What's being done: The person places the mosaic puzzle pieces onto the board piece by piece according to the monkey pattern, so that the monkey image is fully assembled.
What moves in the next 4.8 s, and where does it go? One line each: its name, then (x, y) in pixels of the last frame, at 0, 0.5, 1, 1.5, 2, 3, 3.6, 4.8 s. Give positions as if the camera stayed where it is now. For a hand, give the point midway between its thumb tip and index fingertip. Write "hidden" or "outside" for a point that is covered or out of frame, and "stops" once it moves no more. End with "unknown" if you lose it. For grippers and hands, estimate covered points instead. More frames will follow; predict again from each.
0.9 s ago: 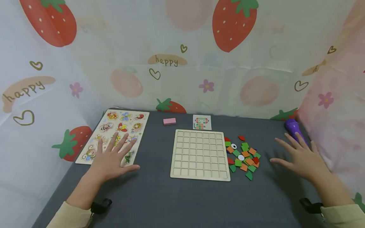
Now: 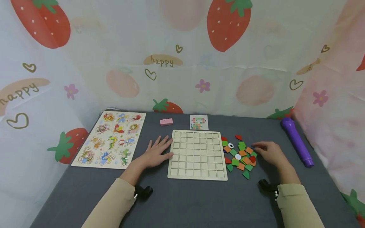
right hand: (246, 144) (243, 146) (247, 147) (239, 137) (218, 142) (216, 141) (220, 147) (218, 141)

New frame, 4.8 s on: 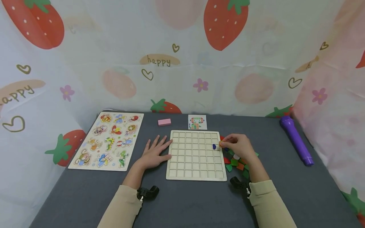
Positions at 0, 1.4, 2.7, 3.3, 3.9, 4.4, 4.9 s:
orange square tile: (221, 144) (209, 146) stops
red quarter-circle tile: (222, 138) hidden (223, 138) (223, 139) (219, 137) (210, 139) (208, 140)
right hand: (217, 141) (206, 142) (219, 136) (218, 138) (216, 137) (208, 138) (205, 139)

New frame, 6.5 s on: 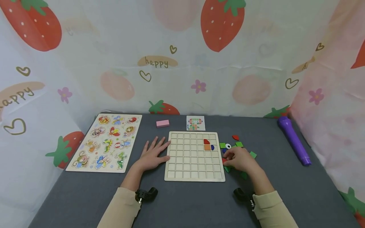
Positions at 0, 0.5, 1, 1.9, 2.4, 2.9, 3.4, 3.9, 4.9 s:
red quarter-circle tile: (225, 160) (224, 157) (215, 153) (207, 153) stops
green square tile: (253, 155) (253, 155) (253, 155) (253, 155) (253, 155) (253, 155) (253, 155) (252, 154) (245, 144)
right hand: (218, 158) (219, 155) (211, 149) (203, 149) (213, 145) (235, 142) (245, 147) (246, 152) (238, 142)

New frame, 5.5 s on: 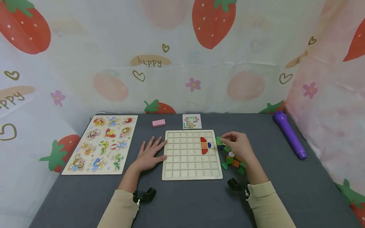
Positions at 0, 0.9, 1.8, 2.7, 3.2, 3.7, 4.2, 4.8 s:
green square tile: (219, 139) (198, 146) (198, 151) stops
round white eye tile: (225, 143) (225, 143) (225, 143) (224, 142) (222, 142) (204, 145) (197, 144) (197, 145)
right hand: (217, 137) (196, 143) (195, 147) (218, 138) (217, 140) (202, 141) (195, 141) (198, 139)

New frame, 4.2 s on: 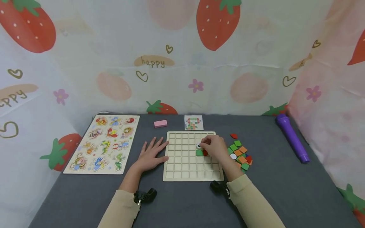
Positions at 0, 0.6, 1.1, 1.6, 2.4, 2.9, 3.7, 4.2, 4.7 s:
light green square tile: (238, 144) (238, 144) (237, 143) (237, 143) (235, 141) (228, 138) (204, 140) (198, 140) (199, 141)
right hand: (197, 142) (200, 141) (221, 138) (232, 139) (229, 138) (222, 136) (201, 137) (195, 137) (199, 136)

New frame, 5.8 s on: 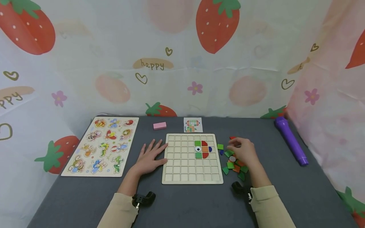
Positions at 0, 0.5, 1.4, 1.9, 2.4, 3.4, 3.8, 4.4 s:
light green square tile: hidden (232, 150) (232, 149) (230, 145) (221, 144) (193, 141) (191, 143) (191, 143)
right hand: (223, 143) (225, 146) (226, 148) (225, 145) (216, 141) (190, 138) (188, 140) (198, 133)

